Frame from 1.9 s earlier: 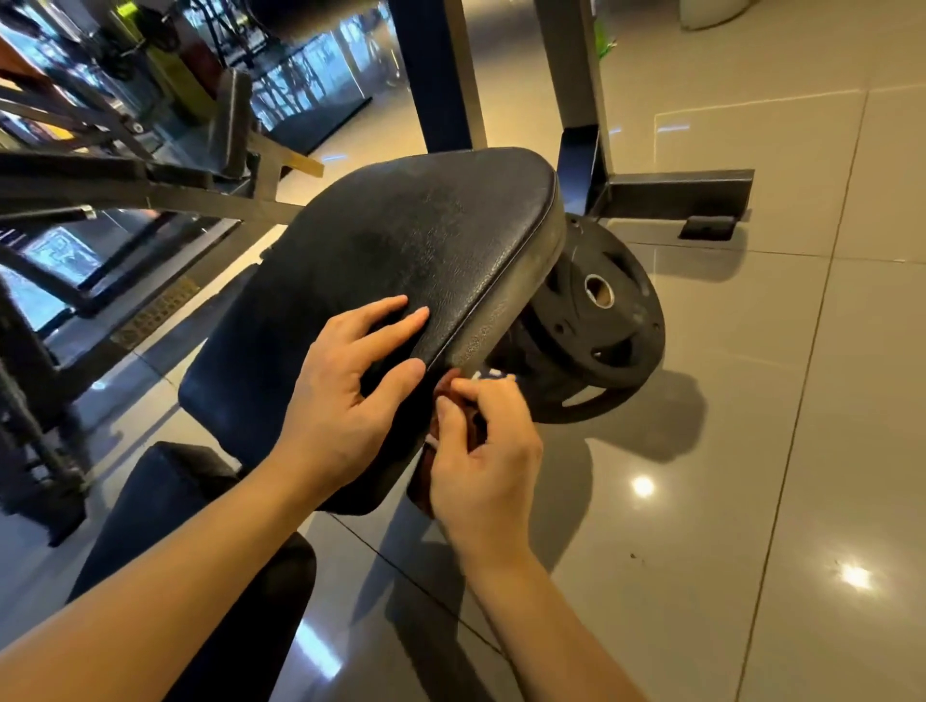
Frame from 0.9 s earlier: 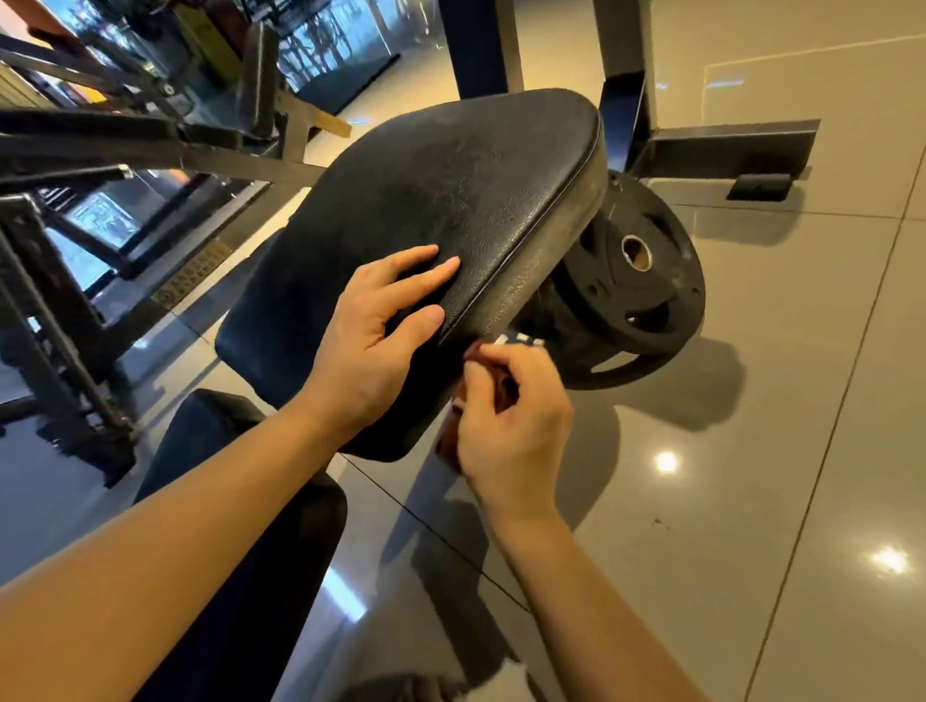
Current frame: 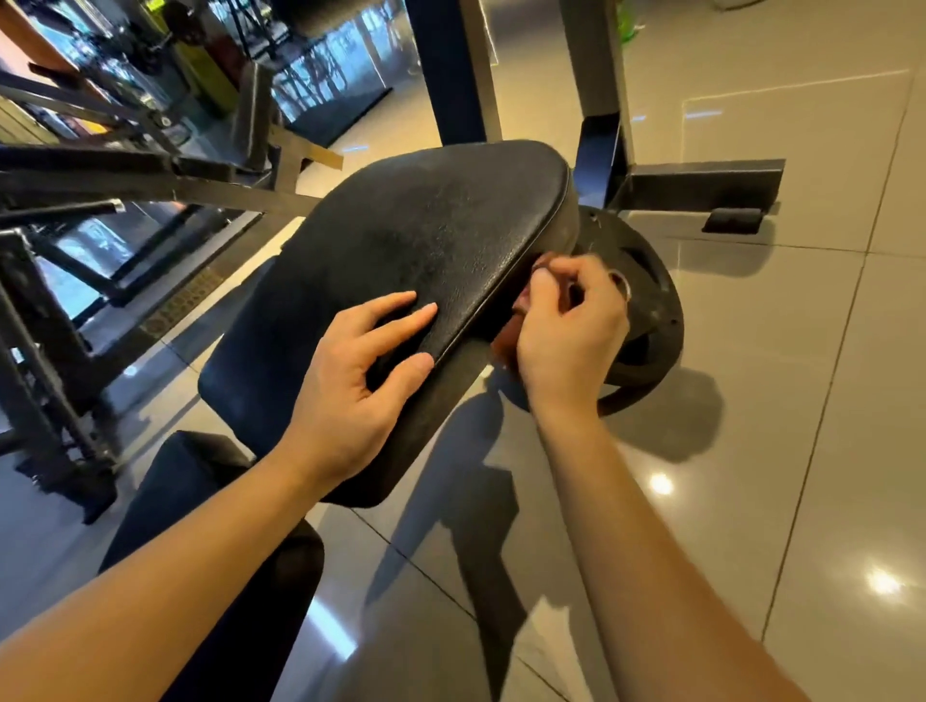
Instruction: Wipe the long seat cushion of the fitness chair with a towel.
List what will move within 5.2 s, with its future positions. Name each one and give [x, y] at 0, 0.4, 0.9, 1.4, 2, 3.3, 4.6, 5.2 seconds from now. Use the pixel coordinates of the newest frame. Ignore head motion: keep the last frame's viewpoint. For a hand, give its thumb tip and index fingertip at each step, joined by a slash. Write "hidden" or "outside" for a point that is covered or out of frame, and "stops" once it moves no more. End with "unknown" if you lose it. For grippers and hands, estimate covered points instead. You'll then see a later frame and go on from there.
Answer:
dark red towel: [527, 308] [553, 276] [530, 319] [528, 314] [558, 270] [588, 213] [525, 323] [499, 340]
left hand: [422, 353]/[430, 303] [490, 310]/[482, 245] [485, 300]/[483, 238] [489, 297]/[485, 236] [486, 298]/[484, 239] [486, 296]/[486, 237] [423, 272]/[453, 265] [425, 267]/[454, 261]
right hand: [548, 275]/[540, 271] [572, 236]/[563, 232] [543, 273]/[533, 275] [537, 270]/[529, 276] [572, 231]/[565, 231] [584, 200]/[597, 182] [532, 308]/[526, 289] [505, 335]/[492, 323]

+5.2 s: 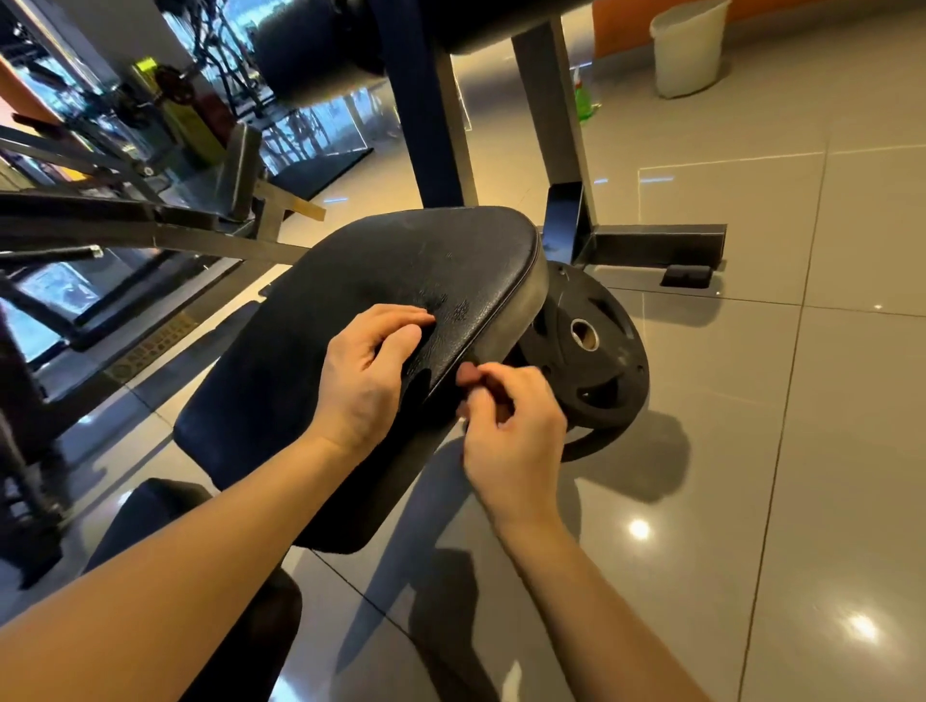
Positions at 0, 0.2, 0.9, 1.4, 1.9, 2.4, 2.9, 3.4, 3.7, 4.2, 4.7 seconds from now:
dark red towel: [476, 389] [461, 410] [447, 434] [447, 430] outside hidden hidden hidden hidden outside hidden
left hand: [407, 322]/[434, 316] [405, 324]/[430, 319] [328, 415]/[346, 395] [315, 528]/[315, 453] [227, 647]/[274, 585] unknown
right hand: [482, 384]/[469, 373] [458, 404]/[448, 393] [451, 420]/[442, 398] [453, 424]/[448, 409] [249, 677]/[221, 687] unknown

